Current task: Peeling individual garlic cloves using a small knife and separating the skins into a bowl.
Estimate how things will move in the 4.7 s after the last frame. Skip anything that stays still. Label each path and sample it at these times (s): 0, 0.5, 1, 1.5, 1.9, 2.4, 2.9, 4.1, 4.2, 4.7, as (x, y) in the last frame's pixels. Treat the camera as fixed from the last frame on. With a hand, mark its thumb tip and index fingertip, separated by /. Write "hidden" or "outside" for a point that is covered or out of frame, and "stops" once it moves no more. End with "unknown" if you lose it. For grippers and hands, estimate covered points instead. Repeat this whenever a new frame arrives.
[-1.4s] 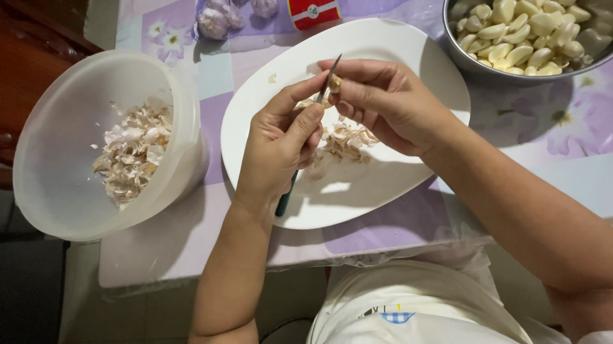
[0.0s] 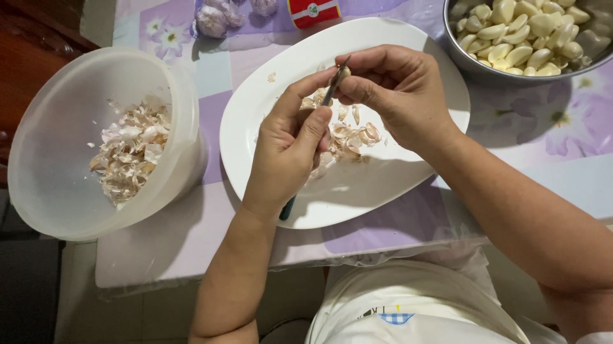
small knife with green handle: (329, 95) (329, 97) (331, 97) (303, 108) (332, 96) (325, 98) (337, 103) (306, 103) (301, 103) (277, 96)
left hand: (327, 109)/(334, 73) (327, 113)/(326, 65) (332, 114)/(335, 72) (304, 100)/(302, 56) (330, 114)/(327, 63) (321, 109)/(330, 70) (331, 118)/(342, 77) (303, 119)/(306, 97) (297, 117)/(304, 91) (275, 114)/(285, 87)
right hand: (346, 88)/(343, 65) (345, 85)/(342, 64) (343, 89)/(351, 79) (350, 78)/(350, 52) (351, 78)/(354, 56) (352, 77)/(349, 55) (358, 72)/(349, 65) (422, 22)/(417, 4) (411, 26)/(403, 6) (312, 105)/(312, 113)

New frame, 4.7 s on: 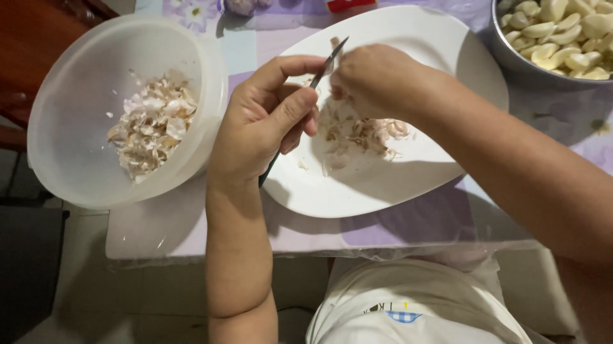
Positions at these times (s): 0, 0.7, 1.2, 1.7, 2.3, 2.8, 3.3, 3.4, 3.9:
small knife with green handle: (318, 76) (324, 75) (356, 81) (362, 86) (362, 76) (373, 82) (359, 73) (358, 69) (351, 68)
brown-skinned garlic clove: (357, 88) (348, 94) (381, 52) (386, 61) (402, 49) (396, 60) (387, 60) (387, 56) (384, 55)
left hand: (315, 95)/(326, 67) (321, 92)/(332, 66) (351, 97)/(359, 57) (358, 102)/(365, 52) (361, 92)/(367, 53) (373, 100)/(378, 58) (358, 88)/(363, 57) (356, 85)/(363, 55) (350, 81)/(357, 55)
right hand: (341, 92)/(338, 100) (360, 94)/(345, 89) (386, 67)/(375, 50) (388, 68)/(376, 49) (388, 70)/(380, 44) (378, 78)/(375, 58) (364, 73)/(365, 58) (361, 71)/(364, 56) (363, 67)/(366, 51)

